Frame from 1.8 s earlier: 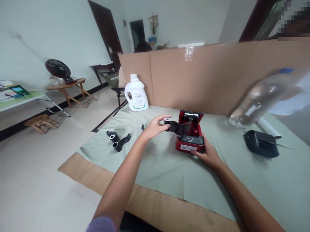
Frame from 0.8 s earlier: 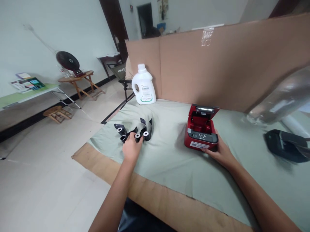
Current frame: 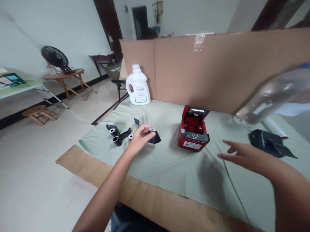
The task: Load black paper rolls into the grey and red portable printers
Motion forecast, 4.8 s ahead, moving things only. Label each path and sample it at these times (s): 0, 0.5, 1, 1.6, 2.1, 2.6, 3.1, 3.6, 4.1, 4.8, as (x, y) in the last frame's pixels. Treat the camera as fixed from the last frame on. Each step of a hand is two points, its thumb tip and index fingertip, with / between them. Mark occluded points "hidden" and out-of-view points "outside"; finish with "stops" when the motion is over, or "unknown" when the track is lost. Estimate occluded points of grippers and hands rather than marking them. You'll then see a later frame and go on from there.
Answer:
red portable printer: (193, 133) (193, 133) (193, 133) (193, 133) (193, 127) (193, 128) (193, 129) (193, 128) (193, 131) (182, 121)
black paper roll with wide matte tail: (153, 135) (194, 124) (197, 125) (196, 134) (197, 139) (197, 140) hidden hidden hidden hidden
left hand: (155, 132)/(154, 130) (199, 130)/(205, 110) (204, 145)/(195, 152) (197, 141)/(197, 151) (198, 145)/(196, 155) (196, 148)/(193, 158) (185, 127)/(178, 130) (185, 128)/(177, 131) (185, 127)/(177, 131) (176, 120)/(176, 115)
right hand: (214, 153)/(215, 138) (197, 125)/(197, 127) (200, 124)/(199, 125) (193, 127)/(193, 128) (204, 108)/(205, 114) (206, 130)/(206, 124) (205, 131)/(203, 124) (204, 132)/(203, 124) (205, 132)/(203, 125) (178, 139)/(190, 122)

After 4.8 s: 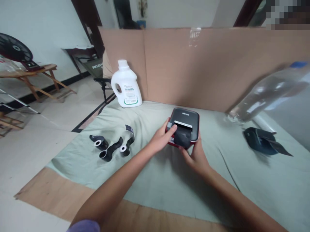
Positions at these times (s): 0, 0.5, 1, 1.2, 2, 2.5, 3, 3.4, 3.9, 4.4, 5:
red portable printer: (184, 127) (131, 105) (130, 109) stops
grey portable printer: (260, 141) (260, 141) (260, 141) (260, 141) (261, 141) (238, 137) (188, 140) (189, 141) (191, 141) stops
left hand: (177, 126)/(175, 119) (123, 105)/(125, 104) (122, 110)/(123, 109) (122, 108)/(122, 107) (194, 186)/(200, 174) unknown
right hand: (179, 147)/(192, 127) (131, 117)/(139, 102) (131, 120)/(136, 107) (139, 122)/(140, 111) (260, 135)/(270, 135) (225, 131)/(238, 128) (182, 135)/(190, 130) (183, 137)/(190, 131) (203, 133)/(199, 128) (204, 140)/(200, 132) (201, 144)/(200, 133)

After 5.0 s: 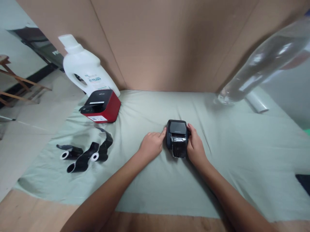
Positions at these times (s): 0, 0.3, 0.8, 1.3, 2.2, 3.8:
glossy black paper roll with white core: hidden hidden hidden (177, 138) (178, 131) hidden
left hand: (158, 140)/(165, 129) (161, 140)/(166, 129) (163, 137)/(167, 126) (163, 135)/(168, 120) (181, 130)/(182, 122) unknown

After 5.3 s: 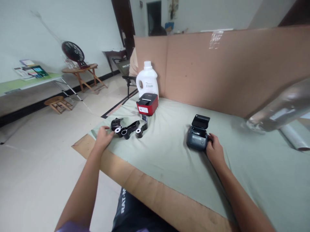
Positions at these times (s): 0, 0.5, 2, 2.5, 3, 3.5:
small glossy black paper roll: (117, 124) (110, 119) (199, 139) (198, 143) (197, 143) (198, 147)
left hand: (115, 132)/(111, 128) (114, 121)/(110, 120) (198, 149)/(195, 141) (198, 149)/(197, 147) (195, 153)/(196, 153) (195, 155)/(198, 156)
right hand: (208, 141)/(208, 133) (208, 141)/(208, 133) (203, 130)/(199, 128) (206, 129)/(204, 127) (205, 128)/(205, 126) (202, 133)/(201, 128)

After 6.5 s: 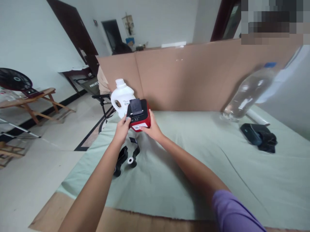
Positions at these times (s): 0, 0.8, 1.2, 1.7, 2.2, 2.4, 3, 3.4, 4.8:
red portable printer: (139, 115) (196, 144) (195, 147) stops
left hand: (131, 118)/(132, 113) (188, 153)/(180, 138) (187, 158)/(180, 141) (186, 159)/(179, 144) (186, 160)/(178, 144) (187, 161)/(181, 147) (184, 159)/(183, 153) (184, 160)/(183, 152) (184, 158)/(185, 146)
right hand: (142, 129)/(151, 110) (195, 160)/(205, 138) (194, 164)/(204, 142) (194, 167)/(203, 145) (195, 166)/(207, 144) (195, 167)/(205, 146) (195, 167)/(206, 144) (196, 166)/(206, 144) (195, 166)/(209, 142)

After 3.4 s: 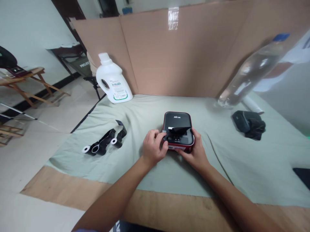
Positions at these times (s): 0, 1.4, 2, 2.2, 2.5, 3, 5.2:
red portable printer: (178, 131) (178, 131) (178, 133) (178, 131) (178, 131) (178, 127) (175, 125)
black paper roll with wide matte tail: hidden hidden (177, 120) (177, 120) (177, 120) (180, 134) (84, 109)
left hand: (166, 141)/(166, 134) (165, 139)/(168, 128) (161, 134)/(158, 118) (162, 134)/(160, 118) (167, 133)/(168, 119) (176, 130)/(183, 127) (160, 125)/(162, 126)
right hand: (177, 148)/(191, 127) (177, 148)/(194, 125) (176, 148)/(194, 125) (177, 147)/(193, 126) (177, 147)/(190, 126) (181, 146)/(190, 127) (76, 110)/(86, 108)

